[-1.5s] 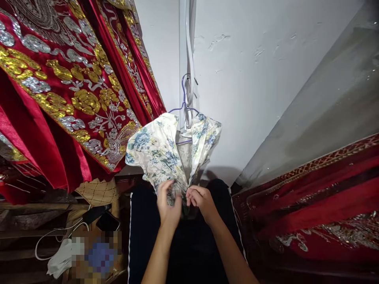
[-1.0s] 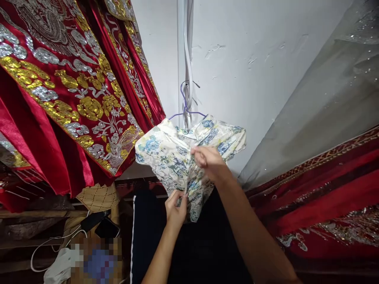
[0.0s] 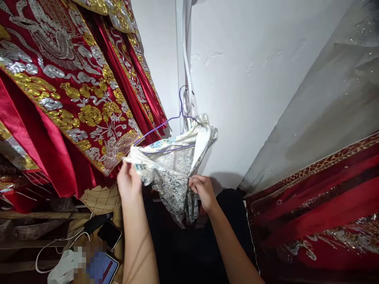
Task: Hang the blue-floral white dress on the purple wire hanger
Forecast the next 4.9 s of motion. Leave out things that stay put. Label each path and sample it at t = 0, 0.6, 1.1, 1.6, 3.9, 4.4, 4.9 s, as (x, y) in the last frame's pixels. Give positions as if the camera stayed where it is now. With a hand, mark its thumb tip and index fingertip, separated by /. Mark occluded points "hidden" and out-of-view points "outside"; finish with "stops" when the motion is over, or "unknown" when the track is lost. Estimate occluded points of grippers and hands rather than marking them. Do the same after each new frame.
blue-floral white dress: (176, 174) (205, 173) (193, 189) (184, 182) (191, 168) (160, 216) (192, 172)
purple wire hanger: (179, 123) (179, 123) (179, 123) (179, 123) (169, 109) (175, 154) (193, 122)
right hand: (191, 179)/(191, 188) (209, 177)/(188, 185) (203, 157)/(198, 145) (213, 150)/(208, 146) unknown

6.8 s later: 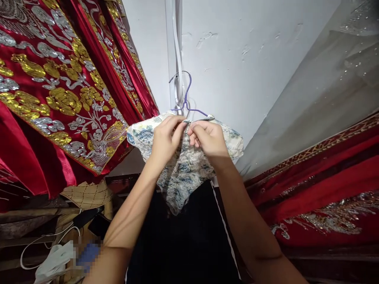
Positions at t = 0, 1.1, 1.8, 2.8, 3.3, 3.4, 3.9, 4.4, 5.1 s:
blue-floral white dress: (184, 162) (181, 186) (177, 178) (181, 173) (188, 166) (193, 163) (184, 164) (204, 211) (180, 221)
purple wire hanger: (187, 110) (187, 110) (187, 110) (191, 121) (182, 112) (183, 110) (180, 111) (209, 152) (159, 194)
left hand: (187, 127)/(189, 123) (178, 167)/(181, 168) (155, 187)/(150, 189) (154, 129)/(167, 119) (148, 122)/(157, 120) (151, 123)/(157, 119) (161, 112)/(166, 111) (189, 144)/(192, 145) (159, 167)/(164, 171)
right hand: (191, 129)/(188, 136) (192, 171)/(180, 179) (195, 139)/(195, 142) (212, 155)/(209, 138) (236, 137)/(239, 144) (238, 129)/(234, 139) (242, 129)/(223, 138) (217, 162)/(212, 158) (168, 150)/(169, 149)

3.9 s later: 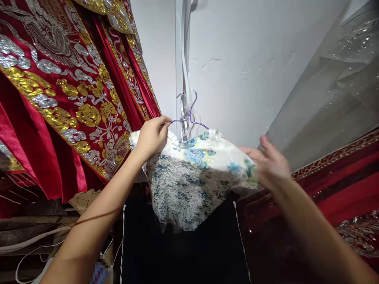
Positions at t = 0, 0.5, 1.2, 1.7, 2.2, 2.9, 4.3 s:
blue-floral white dress: (189, 174) (212, 221) (188, 230) (115, 215) (176, 167) (169, 175) (182, 162)
purple wire hanger: (187, 123) (216, 162) (172, 201) (134, 146) (186, 114) (184, 124) (184, 124)
left hand: (169, 124)/(173, 123) (196, 154)/(198, 155) (169, 175)/(173, 179) (149, 130)/(155, 133) (149, 169)/(161, 165) (174, 208)/(173, 200) (188, 205)/(191, 208)
right hand: (245, 142)/(227, 149) (222, 172)/(217, 169) (175, 160)/(175, 158) (190, 137)/(186, 137) (247, 122)/(238, 127) (186, 189)/(188, 201) (190, 150)/(187, 158)

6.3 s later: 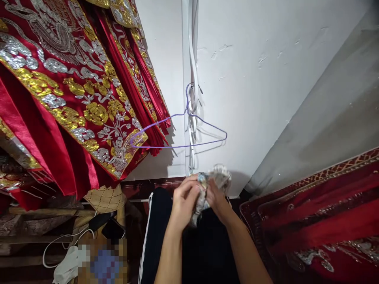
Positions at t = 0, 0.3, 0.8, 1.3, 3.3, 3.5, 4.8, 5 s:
blue-floral white dress: (206, 191) (195, 211) (189, 192) (193, 177) (213, 157) (210, 150) (187, 170) (190, 159)
purple wire hanger: (185, 128) (185, 128) (185, 128) (201, 126) (189, 110) (178, 115) (220, 117) (225, 109)
left hand: (195, 185)/(200, 191) (189, 177)/(195, 175) (173, 189)/(164, 196) (165, 150)/(162, 154) (172, 121)/(173, 121) (176, 118)/(176, 125) (162, 142)/(177, 139) (157, 160)/(170, 157)
right hand: (208, 181)/(194, 190) (192, 200)/(186, 188) (208, 152)/(205, 151) (216, 152)/(221, 157) unknown

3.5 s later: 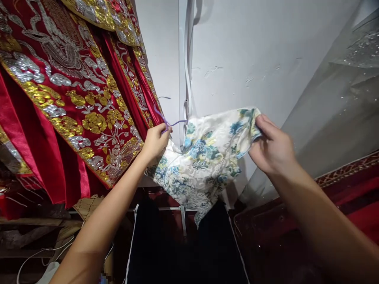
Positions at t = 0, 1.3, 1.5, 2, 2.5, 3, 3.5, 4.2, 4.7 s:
blue-floral white dress: (201, 159) (179, 178) (183, 167) (188, 180) (181, 176) (178, 180) (192, 172) (194, 179) (190, 177)
purple wire hanger: (172, 125) (208, 131) (214, 124) (194, 137) stops
left hand: (171, 127)/(171, 134) (156, 151)/(171, 148) (150, 168)/(164, 165) (182, 205)/(175, 194) (180, 207)/(172, 197) (163, 206)/(150, 200) (197, 210)/(199, 213) (196, 149)/(200, 148) (191, 144)/(191, 145)
right hand: (256, 118)/(234, 121) (215, 163)/(231, 132) (218, 150)/(232, 125) (208, 189)/(206, 185) (192, 204)/(193, 219) (197, 212)/(195, 221) (205, 195)/(203, 203) (202, 152)/(199, 157) (195, 155)/(197, 162)

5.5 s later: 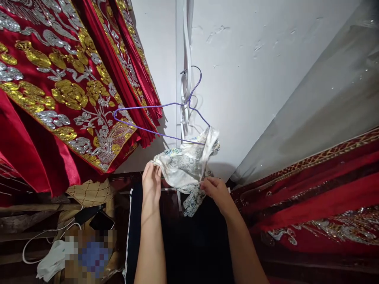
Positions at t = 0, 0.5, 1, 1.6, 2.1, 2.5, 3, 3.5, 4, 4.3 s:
blue-floral white dress: (188, 167) (185, 192) (180, 173) (188, 166) (215, 161) (210, 196) (115, 219) (174, 151) (182, 155) (175, 159)
purple wire hanger: (178, 118) (178, 118) (178, 118) (193, 117) (190, 110) (188, 127) (133, 146) (185, 93) (183, 116) (183, 116)
left hand: (154, 162)/(155, 164) (185, 163)/(192, 159) (147, 173)/(145, 178) (153, 127)/(165, 118) (158, 115)/(167, 107) (200, 118)/(192, 131) (143, 93)/(128, 134) unknown
right hand: (200, 179)/(203, 190) (182, 182)/(179, 174) (202, 138)/(202, 138) (224, 142)/(225, 129) (235, 118)/(227, 118) unknown

